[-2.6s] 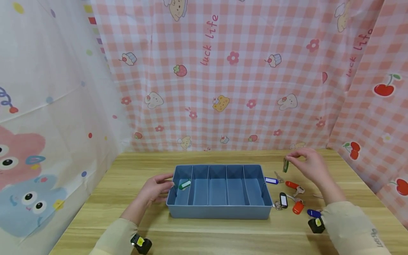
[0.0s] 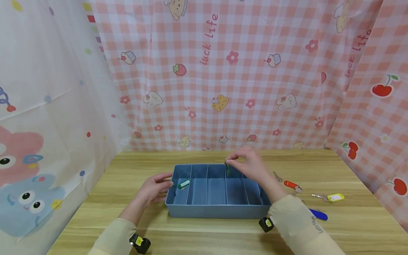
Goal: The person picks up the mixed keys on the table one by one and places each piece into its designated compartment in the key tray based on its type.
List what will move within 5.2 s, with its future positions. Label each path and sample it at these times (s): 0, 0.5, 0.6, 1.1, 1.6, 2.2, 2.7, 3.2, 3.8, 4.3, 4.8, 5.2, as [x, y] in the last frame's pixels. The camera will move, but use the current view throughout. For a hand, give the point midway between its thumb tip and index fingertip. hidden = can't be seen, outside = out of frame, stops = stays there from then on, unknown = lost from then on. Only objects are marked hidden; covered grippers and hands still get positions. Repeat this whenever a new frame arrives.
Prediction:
key with green tag: [228, 170] [216, 172] [213, 174] [200, 177] [190, 180] [185, 182] [182, 183] [183, 185] [183, 188] [183, 192] stops
right hand: [224, 160] [212, 164] [209, 164] [195, 167] [186, 169] [181, 171] [179, 173] [180, 174] [180, 178] [181, 178] stops

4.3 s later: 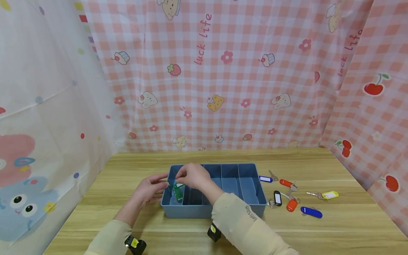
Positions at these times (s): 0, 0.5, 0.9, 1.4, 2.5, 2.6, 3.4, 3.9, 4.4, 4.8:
right hand: [176, 178] [177, 177] [179, 179] [185, 178] [200, 175] [203, 175] [220, 175] [234, 174] [246, 173] [256, 173]

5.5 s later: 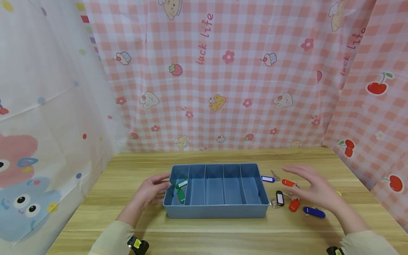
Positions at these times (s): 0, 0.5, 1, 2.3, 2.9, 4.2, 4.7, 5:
right hand: [279, 177] [293, 183] [306, 189] [314, 207] [314, 207] [313, 209] [315, 209] [316, 206]

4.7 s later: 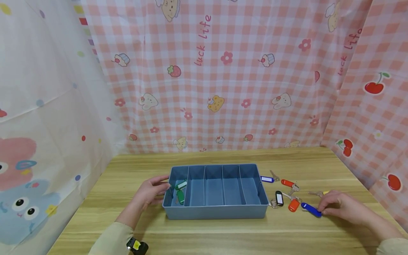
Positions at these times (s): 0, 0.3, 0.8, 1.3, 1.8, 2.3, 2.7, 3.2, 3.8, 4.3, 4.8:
key with blue tag: [311, 210] [312, 209] [311, 205] [312, 202] [307, 194] [297, 189] [290, 186] [282, 180] [271, 172] [260, 169] [246, 170]
right hand: [314, 208] [315, 206] [315, 200] [312, 192] [305, 184] [293, 180] [287, 177] [280, 171] [270, 163] [258, 159] [244, 161]

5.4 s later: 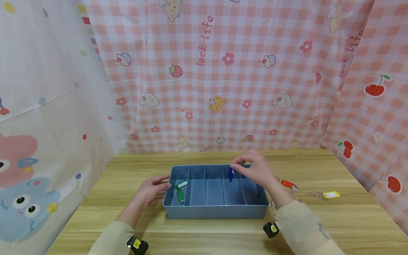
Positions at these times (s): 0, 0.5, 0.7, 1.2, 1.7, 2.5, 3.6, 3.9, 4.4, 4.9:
key with blue tag: [231, 174] [219, 174] [215, 175] [207, 173] [200, 171] [199, 174] [194, 187] stops
right hand: [229, 164] [217, 164] [213, 164] [205, 163] [198, 161] [197, 165] [196, 161] [198, 160] [204, 161] [216, 161]

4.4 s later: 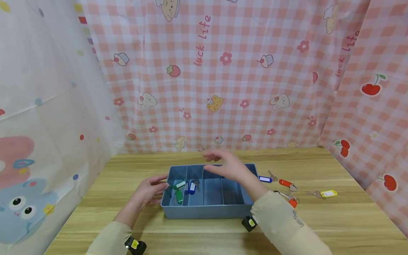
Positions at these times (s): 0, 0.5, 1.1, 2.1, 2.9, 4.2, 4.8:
right hand: [203, 161] [214, 161] [230, 164] [256, 165] [265, 170] [267, 175] [267, 176]

